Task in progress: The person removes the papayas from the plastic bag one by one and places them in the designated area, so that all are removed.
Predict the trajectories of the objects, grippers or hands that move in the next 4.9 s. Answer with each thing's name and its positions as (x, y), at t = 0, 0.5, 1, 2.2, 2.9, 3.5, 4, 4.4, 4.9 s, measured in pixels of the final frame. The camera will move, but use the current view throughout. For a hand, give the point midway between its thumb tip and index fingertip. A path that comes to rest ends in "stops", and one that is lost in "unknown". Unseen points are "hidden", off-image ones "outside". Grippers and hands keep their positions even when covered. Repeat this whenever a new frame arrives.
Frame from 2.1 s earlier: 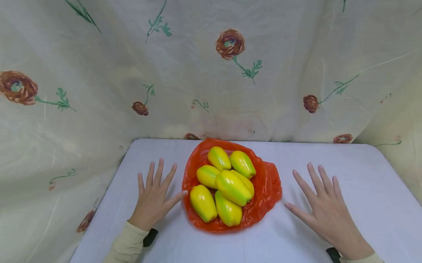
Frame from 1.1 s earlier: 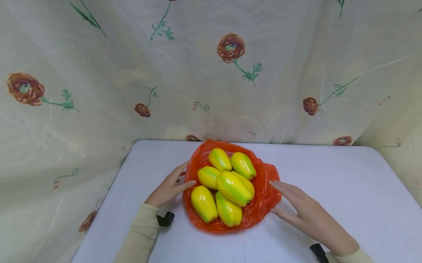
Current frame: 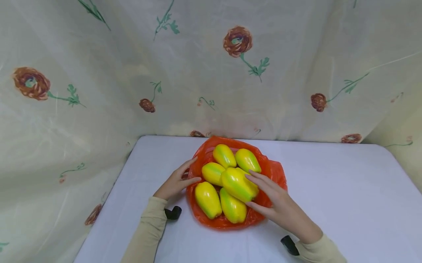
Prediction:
yellow-green papaya: (238, 185) (238, 185) (238, 185) (248, 183) (276, 168) (290, 168) (293, 170) stops
right hand: (248, 187) (245, 186) (245, 186) (254, 182) (280, 167) (293, 166) (296, 168) stops

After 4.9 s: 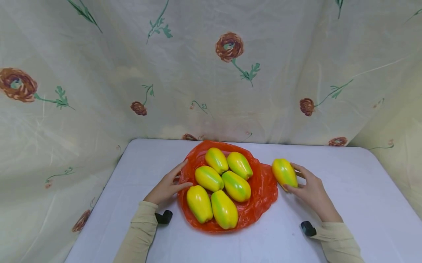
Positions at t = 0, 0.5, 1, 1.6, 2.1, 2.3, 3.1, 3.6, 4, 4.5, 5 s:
right hand: (286, 172) (286, 172) (287, 170) (289, 166) (273, 170) (265, 174) (236, 192) (226, 201) (224, 204) stops

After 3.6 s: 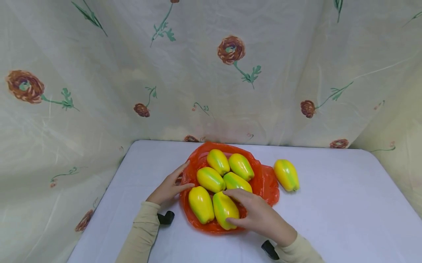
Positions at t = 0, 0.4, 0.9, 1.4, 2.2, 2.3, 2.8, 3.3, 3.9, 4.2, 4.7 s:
yellow-green papaya: (226, 210) (226, 210) (226, 210) (226, 210) (226, 209) (226, 209) (227, 207) (235, 199) (246, 193) (252, 189) (265, 183)
right hand: (227, 202) (225, 205) (225, 207) (225, 208) (225, 207) (225, 207) (227, 205) (234, 198) (247, 192) (253, 188) (265, 182)

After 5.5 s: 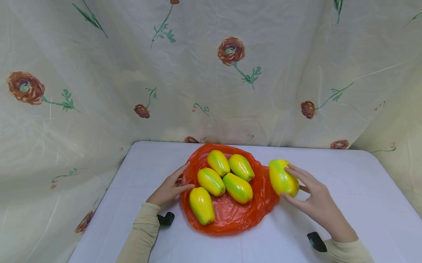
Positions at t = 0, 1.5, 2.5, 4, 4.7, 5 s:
yellow-green papaya: (284, 179) (310, 175) (312, 181) stops
right hand: (282, 178) (307, 174) (307, 177) (309, 177) (298, 176) (290, 179)

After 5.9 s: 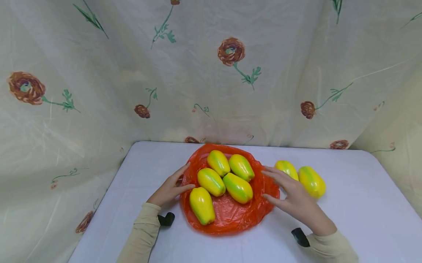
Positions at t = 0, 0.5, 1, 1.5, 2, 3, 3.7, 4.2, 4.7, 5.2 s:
right hand: (262, 180) (251, 182) (246, 182) (241, 182) (238, 183) (236, 185) (236, 184) (239, 185) (240, 184) (243, 185)

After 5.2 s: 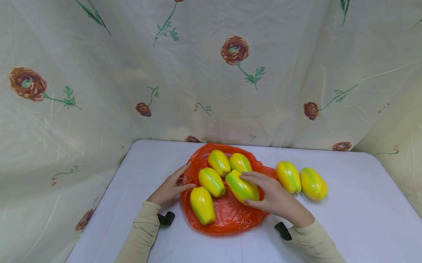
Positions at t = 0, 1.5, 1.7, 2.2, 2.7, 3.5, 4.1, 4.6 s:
yellow-green papaya: (243, 188) (261, 194) (265, 193) (273, 195) (282, 199) (289, 203) (293, 205) (293, 205)
right hand: (244, 185) (261, 192) (265, 191) (272, 193) (280, 196) (286, 199) (288, 202) (288, 203)

